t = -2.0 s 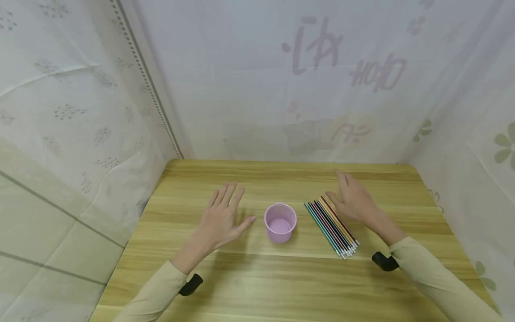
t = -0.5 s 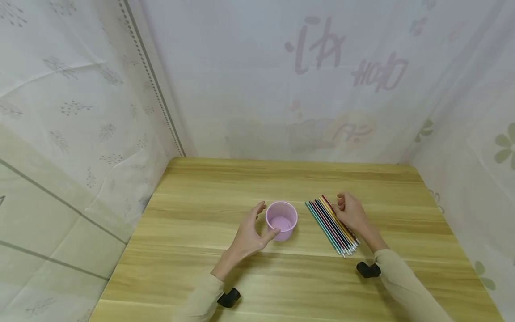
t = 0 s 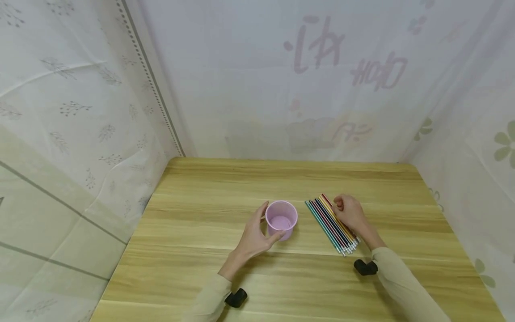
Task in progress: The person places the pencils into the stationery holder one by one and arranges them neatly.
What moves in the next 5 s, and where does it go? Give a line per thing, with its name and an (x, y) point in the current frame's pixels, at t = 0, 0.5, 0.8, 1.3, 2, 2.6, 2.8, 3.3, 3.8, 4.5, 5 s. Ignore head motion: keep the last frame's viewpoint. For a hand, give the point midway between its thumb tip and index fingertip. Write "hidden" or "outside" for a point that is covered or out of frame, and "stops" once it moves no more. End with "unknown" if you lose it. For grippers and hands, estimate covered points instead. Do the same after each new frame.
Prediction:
red striped pencil: (340, 217) (342, 216) (342, 213) (340, 209) (324, 193) (306, 177) (299, 174) (289, 190) (281, 205) stops
right hand: (330, 206) (330, 205) (330, 203) (329, 197) (316, 180) (302, 164) (296, 164) (285, 180) (276, 195) (285, 195) (309, 183)

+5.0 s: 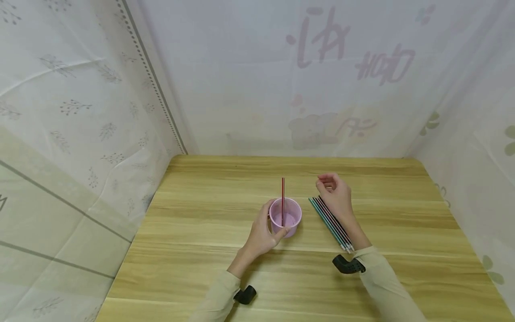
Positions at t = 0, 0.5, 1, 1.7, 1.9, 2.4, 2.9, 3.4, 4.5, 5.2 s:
pale yellow pencil: (344, 217) (344, 217) (344, 217) (344, 216) (346, 216) (346, 210) (339, 202) (327, 192) (302, 180) (290, 198)
right hand: (313, 180) (332, 182) (334, 194) (332, 202) (333, 203) (333, 195) (328, 186) (321, 176) (300, 168) (287, 185)

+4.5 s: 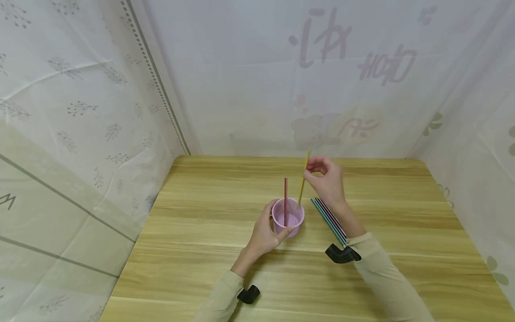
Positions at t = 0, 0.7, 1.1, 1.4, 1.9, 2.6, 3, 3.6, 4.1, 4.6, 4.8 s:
pale yellow pencil: (304, 180) (292, 198) (289, 204) stops
right hand: (302, 168) (289, 185) (286, 191) (290, 190) (307, 186) (324, 192) (328, 196) (331, 203) (332, 205) (332, 201) (332, 198)

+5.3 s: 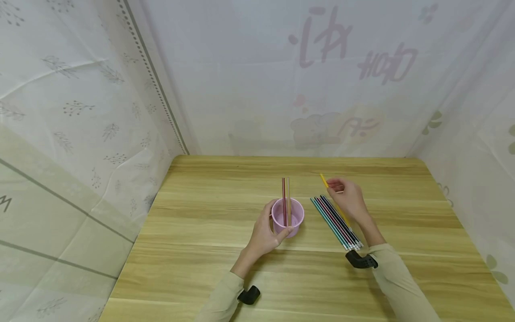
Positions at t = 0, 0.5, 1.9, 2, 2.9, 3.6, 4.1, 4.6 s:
bright yellow pencil: (337, 203) (325, 190) (292, 189) (291, 192) (290, 202) stops
right hand: (324, 186) (316, 173) (288, 174) (287, 177) (286, 189) (298, 187) (316, 187) (326, 192)

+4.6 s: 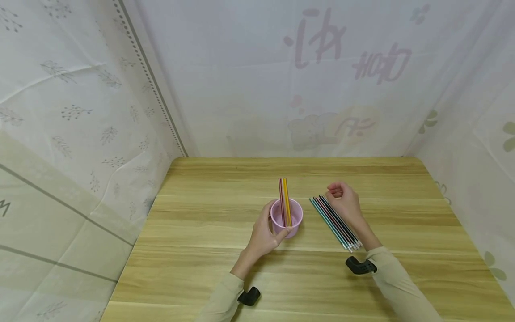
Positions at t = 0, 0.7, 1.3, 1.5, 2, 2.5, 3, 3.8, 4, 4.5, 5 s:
dark blue striped pencil: (341, 219) (341, 219) (341, 219) (341, 219) (343, 215) (337, 209) (328, 201) (318, 178) (313, 175) (301, 183) (295, 194)
right hand: (324, 192) (328, 203) (330, 207) (330, 208) (330, 203) (328, 194) (323, 184) (318, 167) (314, 165) (299, 172) (291, 183)

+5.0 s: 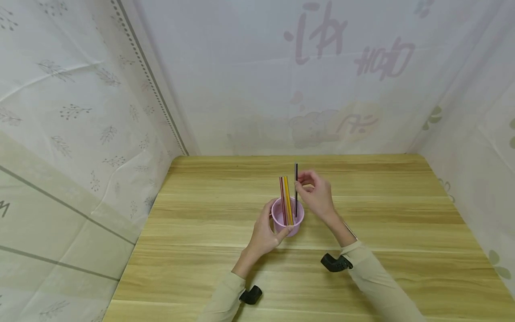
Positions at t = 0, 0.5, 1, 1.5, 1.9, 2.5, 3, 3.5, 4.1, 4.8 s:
dark blue striped pencil: (296, 192) (290, 202) stops
black striped pencil: (340, 219) (340, 219) (340, 219) (340, 219) (340, 219) (340, 219) (342, 217) (340, 211) (329, 199) (314, 182)
right hand: (292, 182) (293, 189) (311, 187) (326, 193) (329, 200) (332, 208) (332, 210) (330, 203) (323, 190) (310, 173)

